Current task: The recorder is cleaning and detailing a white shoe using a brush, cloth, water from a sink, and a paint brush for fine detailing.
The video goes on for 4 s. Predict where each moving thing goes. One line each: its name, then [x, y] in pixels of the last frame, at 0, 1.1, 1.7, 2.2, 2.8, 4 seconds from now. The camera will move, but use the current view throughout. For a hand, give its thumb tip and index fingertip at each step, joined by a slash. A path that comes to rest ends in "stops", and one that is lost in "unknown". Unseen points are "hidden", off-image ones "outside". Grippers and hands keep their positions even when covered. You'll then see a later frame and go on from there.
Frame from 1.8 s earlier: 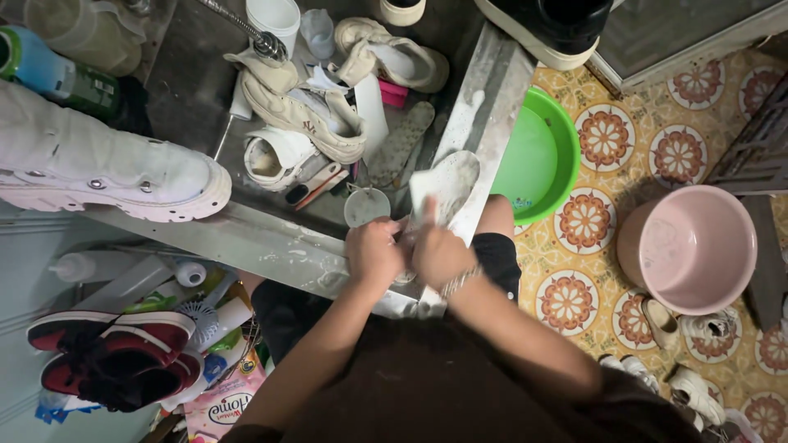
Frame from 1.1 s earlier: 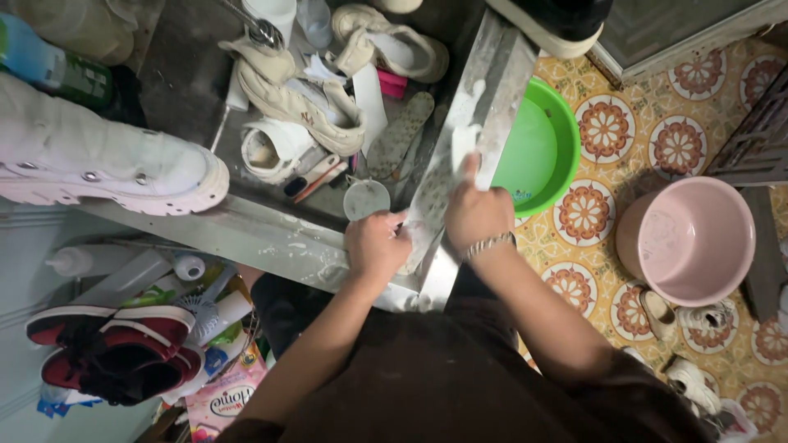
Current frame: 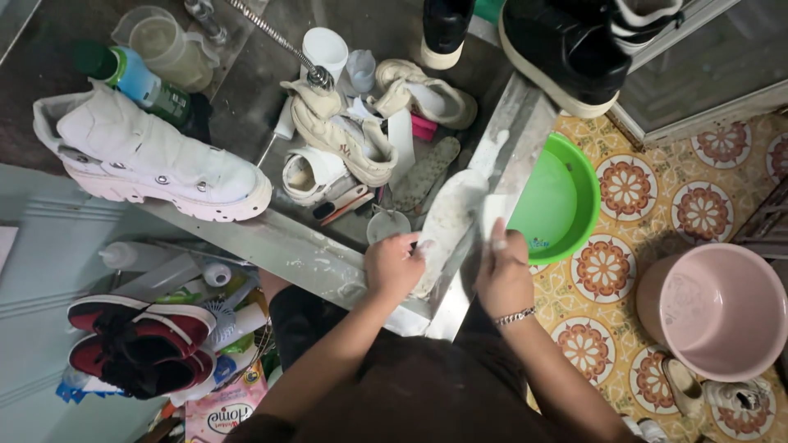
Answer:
light patterned shoe insole: [446, 224] [414, 146] stops
white scrub brush with blue bristles: [496, 221] [491, 223] [485, 212] [418, 223] [395, 218] [399, 225]
cream sneaker with patterned strap: [345, 133] [348, 132] [375, 198] [323, 267] [298, 267] [339, 266]
left hand: [431, 248]/[419, 238] [400, 194]/[390, 168] [384, 229]/[373, 216] [317, 342]/[325, 323] [326, 335]/[313, 314] [381, 307]/[405, 278]
right hand: [480, 256]/[488, 225] [489, 246]/[502, 218] [483, 240]/[495, 211] [437, 243]/[435, 216] [404, 236]/[406, 235] [417, 271]/[405, 238]

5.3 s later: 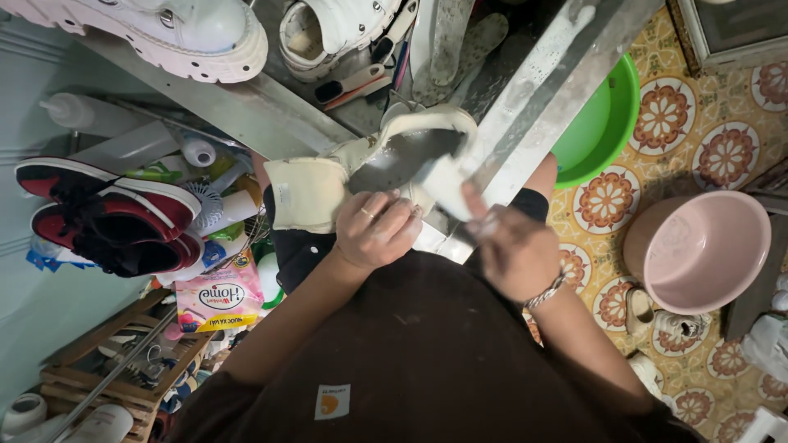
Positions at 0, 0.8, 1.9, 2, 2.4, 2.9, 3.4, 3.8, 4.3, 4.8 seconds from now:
white scrub brush with blue bristles: [451, 192] [459, 199] [539, 159] [509, 165] [491, 195] [474, 220] [487, 202] [529, 150] [511, 113] [519, 119]
cream sneaker with patterned strap: [376, 172] [379, 171] [391, 181] [390, 180] [376, 166] [380, 165] [381, 161] [395, 178] stops
left hand: [415, 209]/[412, 215] [408, 212]/[411, 214] [394, 217]/[388, 219] [390, 215]/[390, 219] [462, 232]/[455, 181] [466, 230]/[452, 225] [453, 233]/[454, 219] [403, 267]/[414, 247] [319, 271]/[332, 261] [329, 289]/[354, 265]
right hand: [477, 223]/[471, 186] [477, 238]/[466, 203] [538, 200]/[546, 166] [525, 203]/[526, 172] [492, 227]/[495, 201] [496, 241]/[491, 215] [506, 213]/[506, 188] [523, 176]/[533, 164] [447, 161]/[481, 149] [451, 155]/[478, 155]

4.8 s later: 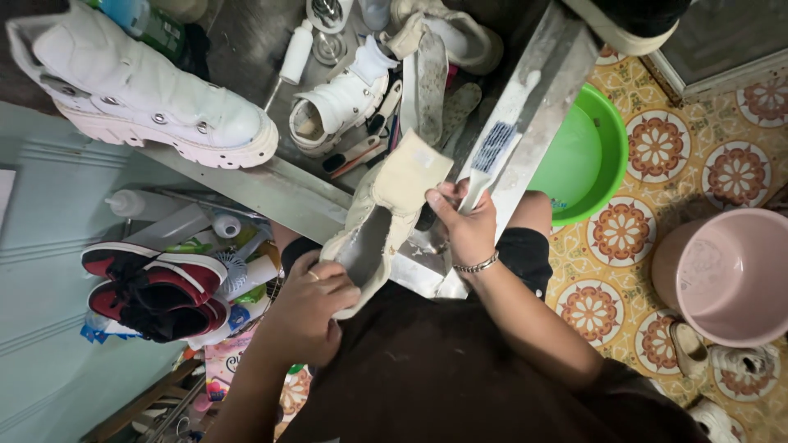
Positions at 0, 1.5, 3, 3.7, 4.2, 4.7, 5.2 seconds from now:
white scrub brush with blue bristles: [489, 160] [421, 51] outside outside outside outside outside
cream sneaker with patterned strap: [382, 221] [407, 106] [384, 51] [370, 23] [369, 14] outside outside
left hand: [330, 324]/[350, 301] outside outside outside outside outside outside
right hand: [434, 196]/[458, 194] [413, 96]/[428, 83] [385, 46]/[387, 23] [376, 40]/[383, 9] [382, 39]/[384, 1] [383, 7]/outside outside

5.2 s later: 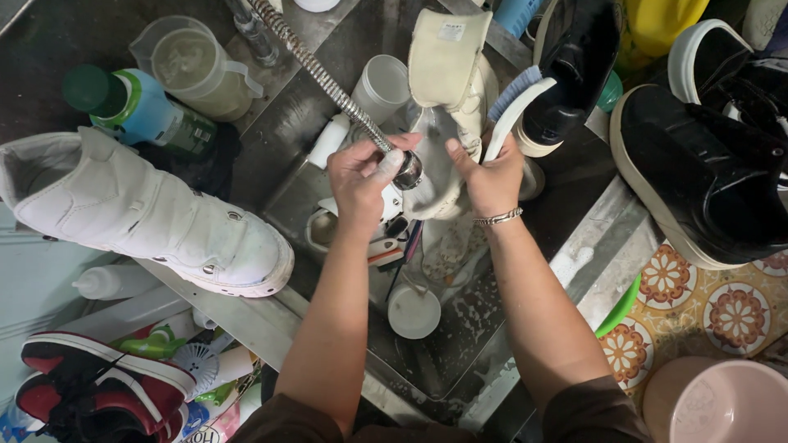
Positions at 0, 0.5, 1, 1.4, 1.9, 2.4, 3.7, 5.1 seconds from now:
white scrub brush with blue bristles: [513, 110] [515, 110] [496, 116] [505, 111] [515, 112] [552, 132] [583, 153] [555, 279]
cream sneaker with patterned strap: [448, 121] [448, 122] [437, 144] [443, 134] [450, 125] [481, 115] [498, 144] [487, 300]
flexible metal faucet hose: [330, 86] [323, 93] [330, 80] [334, 79] [319, 84] [314, 74] [334, 123] [334, 123]
left hand: [397, 153]/[406, 142] [394, 158]/[404, 145] [401, 142]/[403, 126] [403, 140]/[404, 127] [382, 137]/[384, 138] [391, 149]/[379, 130] [330, 36]/[322, 15] [465, 406]/[436, 326]
right hand: [450, 143]/[469, 126] [454, 139]/[474, 140] [448, 152]/[469, 147] [457, 146]/[477, 142] [465, 139]/[491, 127] [486, 141]/[531, 120] [518, 166]/[564, 138] [495, 300]/[504, 272]

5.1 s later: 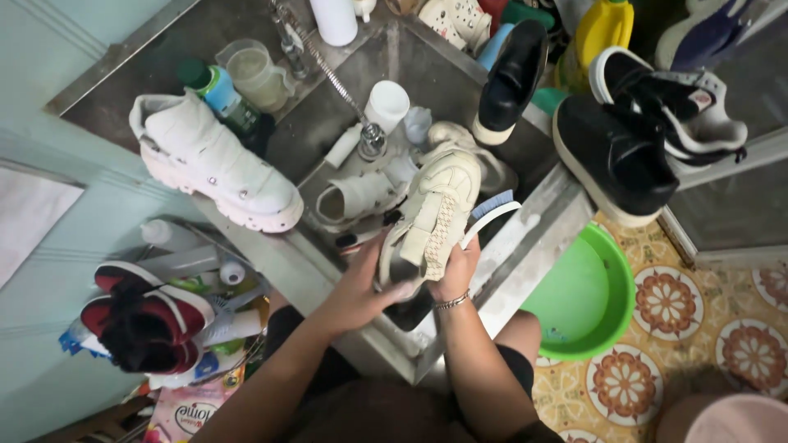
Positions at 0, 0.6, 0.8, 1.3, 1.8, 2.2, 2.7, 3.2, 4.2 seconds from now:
white scrub brush with blue bristles: [491, 214] [456, 215] [425, 226] hidden hidden hidden hidden hidden hidden
cream sneaker with patterned strap: [433, 219] [317, 266] [310, 273] [300, 275] [303, 254] [306, 243] [300, 246] [297, 245] [269, 265]
thin blue paint brush: hidden hidden hidden hidden hidden hidden hidden [455, 201] [278, 73]
left hand: [408, 286]/[390, 227] [282, 307]/[292, 272] [276, 308]/[290, 275] [258, 291]/[266, 272] [246, 256]/[252, 240] [247, 247]/[253, 227] [249, 247]/[248, 222] [284, 267]/[263, 252] [283, 279]/[270, 272]
right hand: [445, 231]/[454, 211] [448, 229]/[449, 244] [431, 240]/[444, 232] [395, 248]/[403, 239] [405, 231]/[414, 226] [400, 216]/[402, 217] [395, 225]/[398, 227] [452, 195]/[445, 193] [275, 71]/[277, 65]

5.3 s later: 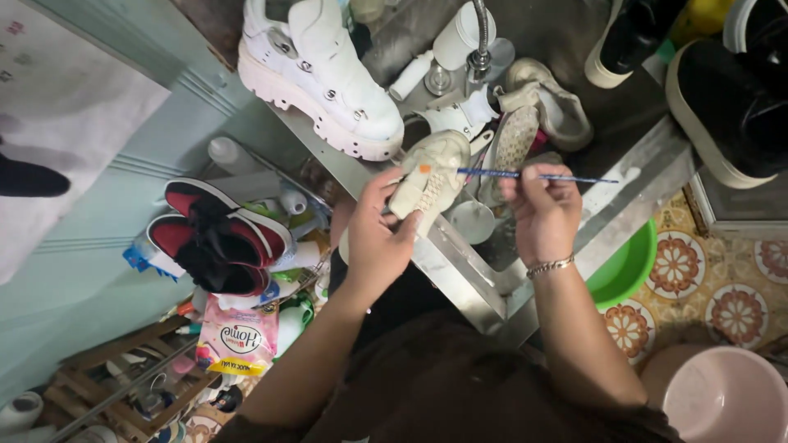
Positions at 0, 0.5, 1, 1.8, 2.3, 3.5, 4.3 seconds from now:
cream sneaker with patterned strap: [421, 191] [424, 193] [426, 193] [422, 189] [409, 205] [425, 202] [429, 203]
thin blue paint brush: [517, 174] [524, 187] [523, 179] [539, 143] outside [540, 210] [586, 218]
left hand: [420, 214]/[401, 171] [417, 220]/[397, 176] [417, 223]/[398, 178] [416, 218]/[401, 179] [409, 215]/[415, 201] [406, 209]/[408, 211] [419, 237]/[407, 218]
right hand: [533, 171]/[535, 171] [535, 181]/[549, 183] [520, 176]/[534, 176] [547, 140]/[558, 144] outside [553, 204]/[560, 206] [598, 223]/[610, 225]

